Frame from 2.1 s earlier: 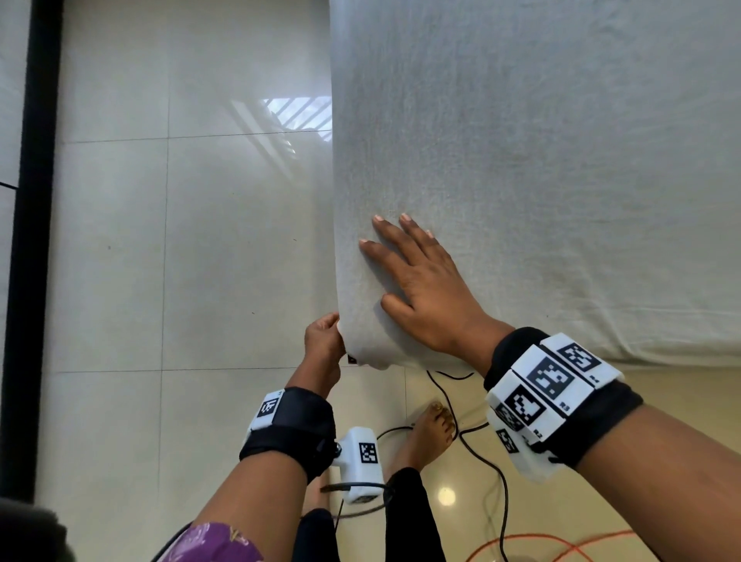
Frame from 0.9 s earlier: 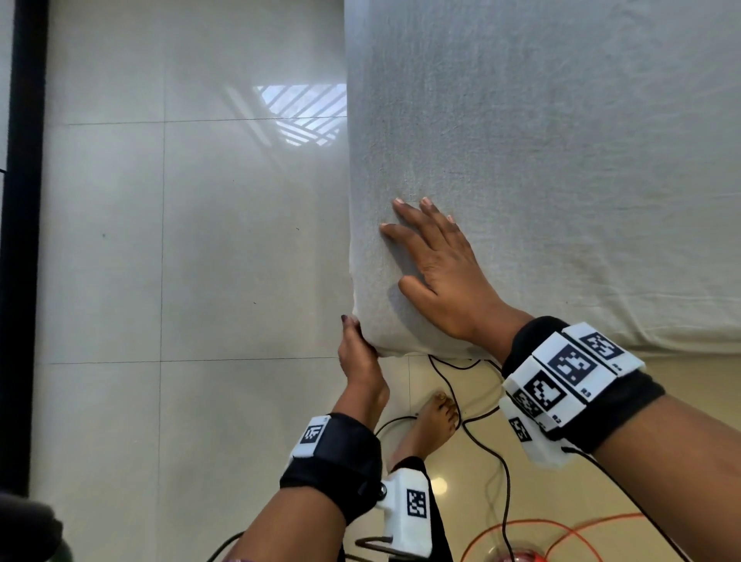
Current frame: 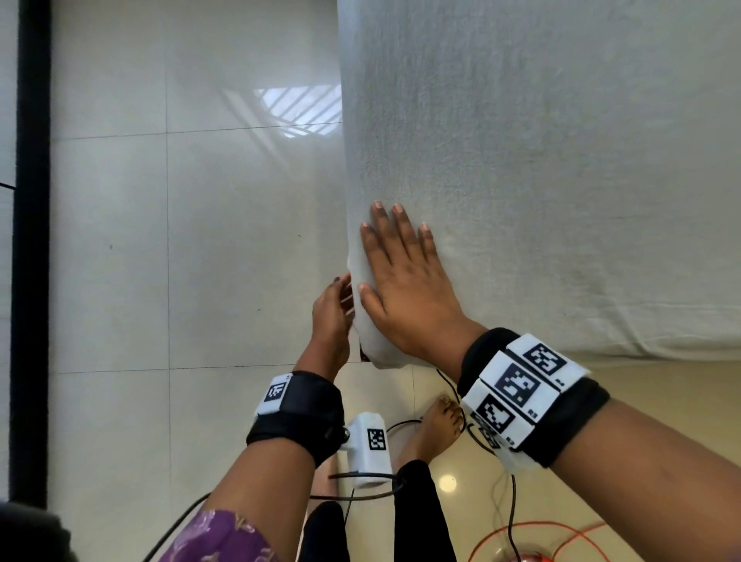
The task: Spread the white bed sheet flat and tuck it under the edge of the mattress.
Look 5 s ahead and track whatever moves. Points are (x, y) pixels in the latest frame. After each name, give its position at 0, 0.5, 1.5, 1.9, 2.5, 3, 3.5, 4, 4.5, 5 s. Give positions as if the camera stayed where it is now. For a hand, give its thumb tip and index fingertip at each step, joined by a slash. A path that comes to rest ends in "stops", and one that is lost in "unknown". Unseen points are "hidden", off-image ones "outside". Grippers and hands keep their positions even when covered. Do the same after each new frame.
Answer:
white bed sheet: (538, 180) (514, 164) (521, 160) (540, 159) (535, 157) (537, 157) (544, 159) (654, 105) (688, 94) (708, 59)
left hand: (346, 284)/(363, 280) (351, 270)/(366, 293) (335, 256)/(352, 264) (345, 334)/(385, 334) (354, 315)/(377, 309) (355, 317)/(356, 308) (358, 301)/(376, 301) (342, 282)/(346, 274) (416, 283)/(404, 236) (573, 132)/(545, 87)
right hand: (360, 274)/(368, 215) (352, 238)/(359, 170) (369, 210)/(380, 157) (372, 205)/(382, 164) (368, 211)/(378, 166) (369, 214)/(378, 167) (365, 217)/(378, 169) (498, 195)/(519, 148) (427, 293)/(423, 246) (685, 137)/(703, 104)

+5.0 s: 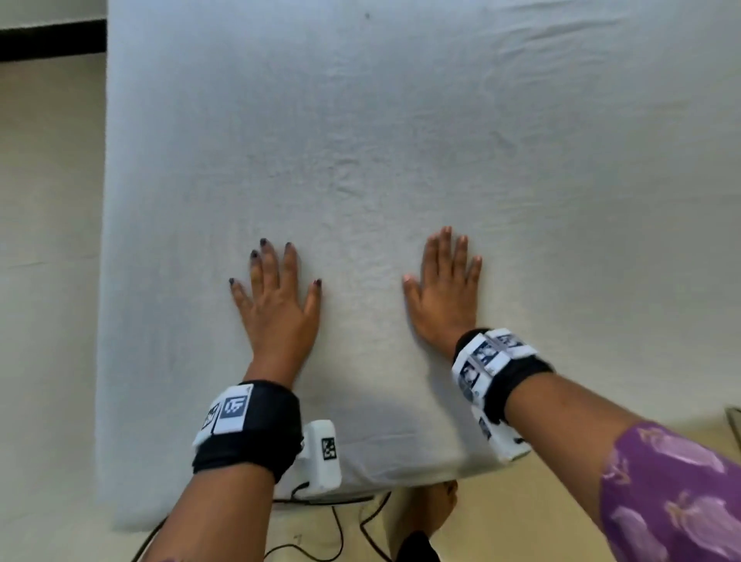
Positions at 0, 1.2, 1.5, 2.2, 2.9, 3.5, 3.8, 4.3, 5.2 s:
white bed sheet: (405, 220) (467, 157) (496, 144) (549, 112) (523, 95) (476, 103) (474, 82) (430, 99) (330, 104)
left hand: (311, 284)/(285, 248) (269, 219)/(229, 205) (315, 188)/(274, 174) (494, 97)/(470, 69) (484, 107)/(453, 84) (449, 105)/(411, 86) (383, 96)/(341, 89) (380, 85)/(345, 65) (266, 48)/(238, 18)
right hand: (403, 280)/(428, 244) (394, 260)/(402, 219) (416, 240)/(422, 199) (608, 62)/(636, 41) (544, 1)/outside (430, 43)/(435, 8) (366, 105)/(348, 78) (436, 33)/(447, 5) outside

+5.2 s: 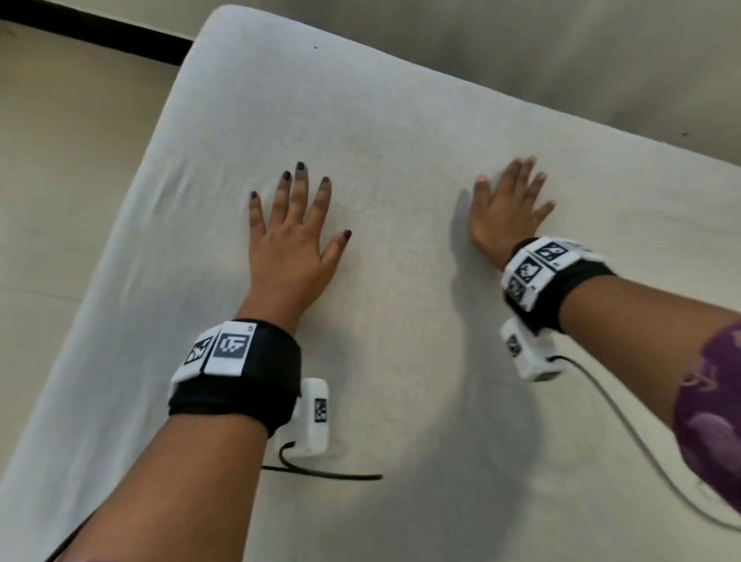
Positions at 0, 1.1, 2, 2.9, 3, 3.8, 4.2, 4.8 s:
white bed sheet: (394, 301) (519, 321) outside outside outside outside outside outside
left hand: (343, 230)/(322, 179) (368, 253)/(342, 200) outside outside outside outside outside outside
right hand: (482, 183)/(517, 165) (518, 196)/(527, 161) outside outside outside outside outside outside

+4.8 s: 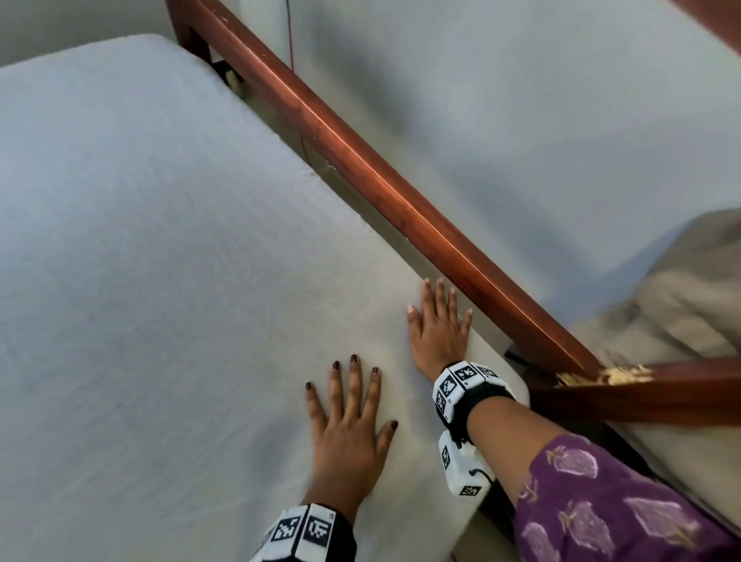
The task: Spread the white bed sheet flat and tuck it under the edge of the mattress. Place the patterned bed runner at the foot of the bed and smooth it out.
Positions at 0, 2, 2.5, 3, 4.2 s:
white bed sheet: (197, 301) outside stops
left hand: (393, 432)/(374, 389) outside unknown

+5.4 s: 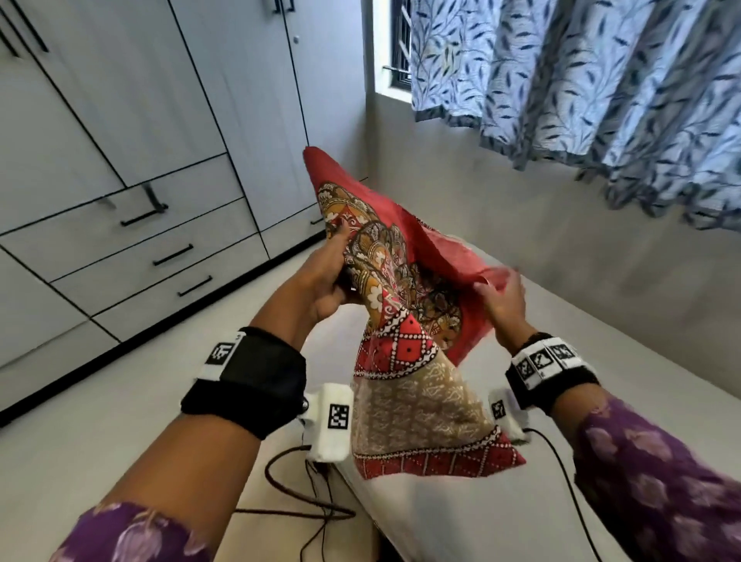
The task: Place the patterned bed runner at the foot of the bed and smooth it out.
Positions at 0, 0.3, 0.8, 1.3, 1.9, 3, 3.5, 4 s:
red patterned bed runner: (405, 324) (371, 270) (315, 189) (281, 173) (296, 156) (439, 97) (476, 119) (469, 146)
left hand: (349, 214)/(372, 233) (313, 149)/(342, 173) (269, 114)/(278, 123) (273, 112)/(284, 129) (296, 139)/(305, 121) (464, 35)/(470, 33) unknown
right hand: (466, 267)/(481, 271) (380, 249)/(378, 229) (352, 161)/(342, 162) (312, 144)/(314, 147) (359, 101)/(351, 95) (479, 130)/(515, 109) (524, 126)/(527, 132) (499, 172)/(505, 176)

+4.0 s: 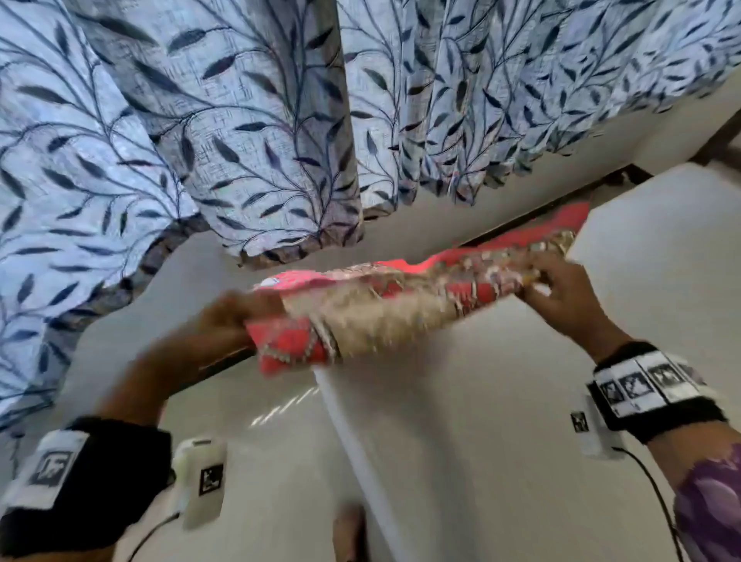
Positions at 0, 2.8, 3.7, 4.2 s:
red patterned bed runner: (405, 295) hidden (442, 404) (431, 416)

